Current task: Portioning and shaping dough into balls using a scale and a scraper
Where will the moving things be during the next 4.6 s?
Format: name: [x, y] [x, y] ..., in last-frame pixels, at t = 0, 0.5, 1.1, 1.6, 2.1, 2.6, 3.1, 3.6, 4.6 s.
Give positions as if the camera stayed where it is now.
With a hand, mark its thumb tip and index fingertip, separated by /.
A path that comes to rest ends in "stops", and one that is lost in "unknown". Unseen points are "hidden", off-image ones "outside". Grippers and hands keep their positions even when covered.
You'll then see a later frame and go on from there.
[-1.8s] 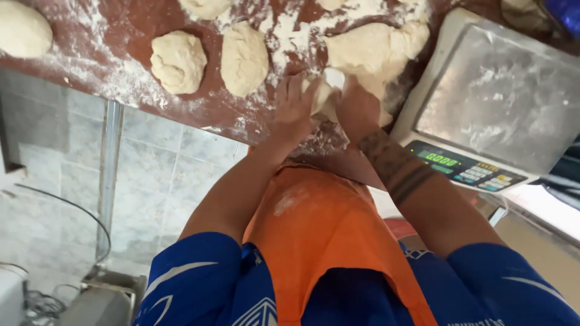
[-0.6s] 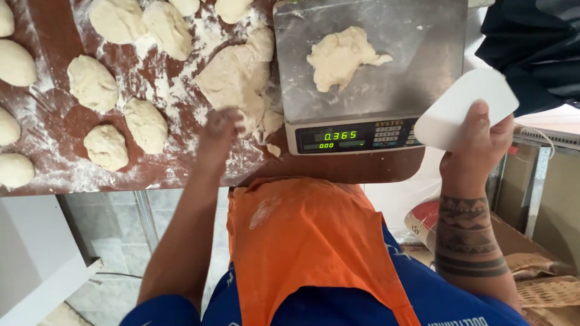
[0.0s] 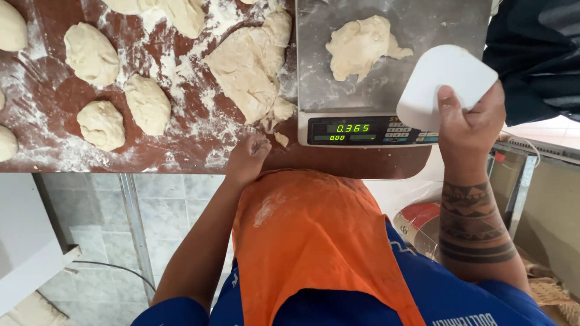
white plastic dough scraper: [444, 88] [415, 106] [436, 118] [431, 125] [358, 138] [288, 156] [275, 154] [261, 152] [261, 152]
ragged piece of dough: [362, 47] [362, 47] [371, 42] [378, 18] [226, 135] [211, 137] stops
round dough portion: [101, 125] [101, 125] [101, 125] [101, 125] [101, 125] [101, 125] [101, 125] [99, 127] [38, 127]
left hand: [269, 144]/[265, 139] [285, 151]/[278, 140] [359, 56]/[366, 34] [386, 16]/outside [211, 133]/[202, 133] [177, 159]/[167, 133] [101, 213]/[99, 202] [65, 220]/[62, 208] outside/[17, 112]
right hand: [445, 88]/[468, 69] [415, 106]/[438, 107] [435, 120]/[458, 124] [432, 127]/[454, 121] [360, 139]/[379, 134] [286, 153]/[305, 150] [235, 139]/[235, 121] [99, 155]/[79, 137] [40, 109]/[45, 117]

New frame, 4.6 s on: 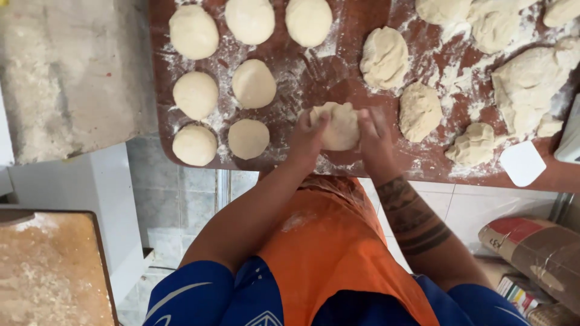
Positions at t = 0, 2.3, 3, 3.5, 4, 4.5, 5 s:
round dough portion: [335, 126] [344, 125] [355, 132] [372, 125] [364, 122] [354, 131] [357, 138]
left hand: [322, 112]/[319, 109] [329, 104]/[334, 101] [351, 117]/[338, 102] [374, 105]/[368, 112] [358, 94]/[350, 98] [341, 101]/[333, 108] [340, 100]/[348, 101]
right hand: [370, 109]/[359, 116] [369, 130]/[366, 128] [354, 127]/[364, 124] [382, 106]/[390, 99] [393, 101]/[386, 91] [354, 129]/[355, 128] [356, 122]/[359, 129]

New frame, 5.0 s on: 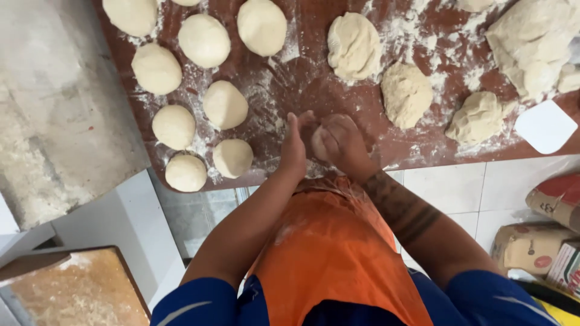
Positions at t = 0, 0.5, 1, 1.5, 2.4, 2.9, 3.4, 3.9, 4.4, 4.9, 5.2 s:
round dough portion: [324, 143] [316, 132] [315, 135] [313, 134] [271, 91] [279, 90] stops
plump oval dough portion: [354, 47] [354, 47] [354, 47] [354, 47] [354, 47] [351, 42] [385, 13] [370, 70] [403, 77] [380, 80] [404, 83]
oblong dough portion: [407, 95] [407, 95] [407, 95] [407, 95] [407, 95] [407, 95] [407, 95] [407, 95] [407, 95] [393, 96] [414, 129]
left hand: [291, 112]/[308, 107] [295, 112]/[311, 106] [293, 115]/[312, 104] [290, 118]/[306, 109] [288, 106]/[265, 79] [299, 131]/[288, 112] [280, 156]/[270, 139] [324, 90]/[311, 93] [348, 73]/[334, 69] [328, 70]/[330, 71] [347, 66]/[358, 70]
right hand: [319, 127]/[327, 133] [310, 133]/[312, 126] [314, 133]/[315, 126] [303, 132]/[316, 121] [363, 147]/[369, 138] [336, 79]/[335, 47] [364, 42]/[368, 31] [387, 35]/[356, 46] [386, 64]/[381, 65] [387, 115]/[394, 80] [414, 110]/[415, 97]

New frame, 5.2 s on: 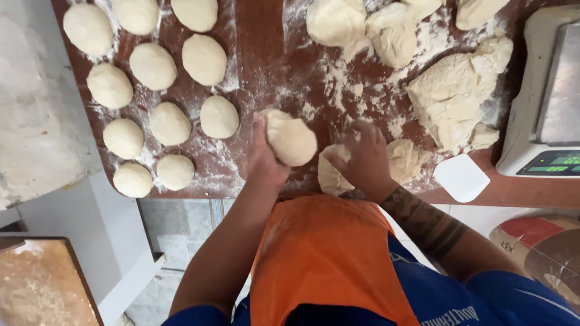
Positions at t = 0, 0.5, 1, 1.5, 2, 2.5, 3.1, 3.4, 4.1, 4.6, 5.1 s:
plump oval dough portion: [289, 139] [367, 89] [322, 113] [337, 97] [293, 110] [298, 117] [302, 104] [282, 113] [273, 123] [271, 129] [286, 133]
left hand: [254, 114]/[274, 115] [291, 101]/[282, 89] [305, 91]/[307, 90] [276, 99]/[284, 104] [266, 95]/[282, 102] [275, 90]/[281, 101] [264, 92]/[266, 96] [260, 94]/[286, 101] [259, 104]/[283, 117] [255, 112]/[260, 124] [270, 110]/[273, 114]
right hand: [331, 153]/[336, 142] [378, 88]/[380, 74] [342, 70]/[326, 58] [318, 104]/[328, 100] [311, 84]/[299, 85] [288, 84]/[290, 96] [296, 120]/[301, 106] [299, 95]/[297, 77] [282, 108]/[280, 98] [278, 98]/[272, 96] [277, 115]/[289, 120]

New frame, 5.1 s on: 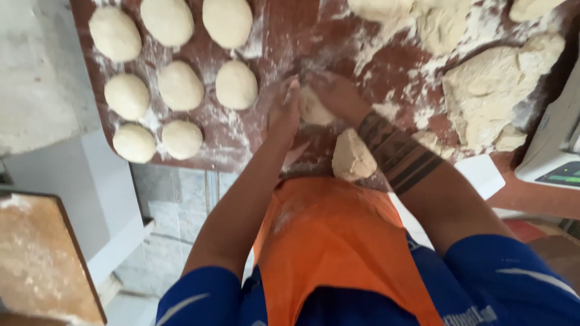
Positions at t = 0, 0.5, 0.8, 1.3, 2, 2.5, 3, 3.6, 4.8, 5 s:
plump oval dough portion: [314, 105] [316, 93] [316, 105] [329, 111] [373, 89] [361, 87] [347, 95] [370, 42] [293, 125] [292, 119]
left hand: [298, 78]/[295, 82] [305, 77]/[311, 80] [302, 70]/[306, 89] [309, 73]/[313, 77] [320, 72]/[337, 71] [345, 63]/[347, 87] [337, 63]/[328, 69] [293, 74]/[281, 80] [257, 109]/[276, 101] [252, 103]/[271, 82]
right hand: [302, 84]/[312, 91] [321, 77]/[325, 72] [360, 73]/[351, 69] [355, 84]/[340, 80] [356, 82]/[361, 82] [365, 73]/[364, 67] [362, 71]/[366, 53] [344, 55]/[359, 61] [291, 133]/[291, 113] [279, 145]/[285, 98]

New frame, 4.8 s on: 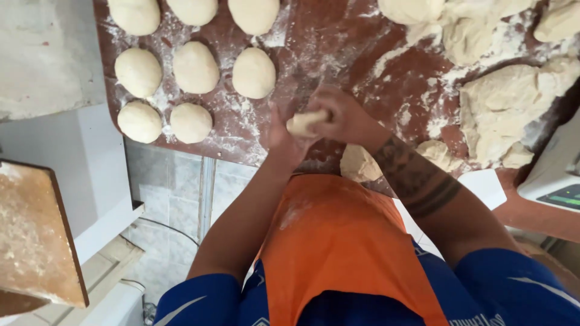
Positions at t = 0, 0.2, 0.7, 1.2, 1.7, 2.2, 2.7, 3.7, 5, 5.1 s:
plump oval dough portion: [308, 122] [310, 116] [311, 115] [319, 121] [313, 115] [311, 119] [306, 126] [316, 140] [236, 127] [237, 129]
oblong dough portion: [360, 162] [360, 162] [360, 162] [360, 162] [360, 162] [360, 162] [360, 162] [362, 161] [371, 122] [388, 98]
left hand: [272, 103]/[292, 97] [271, 96]/[291, 76] [278, 97]/[304, 85] [290, 108]/[312, 100] [277, 98]/[294, 100] [276, 98]/[300, 104] [276, 96]/[285, 103] [322, 148]/[312, 127] [246, 160]/[243, 131] [243, 161]/[240, 133]
right hand: [307, 130]/[308, 111] [295, 141]/[306, 94] [299, 129]/[310, 99] [311, 115]/[321, 108] [313, 116]/[321, 115] [301, 110]/[314, 112] [300, 114]/[309, 115] [369, 153]/[373, 142] [358, 124]/[375, 118] [374, 100]/[391, 95]

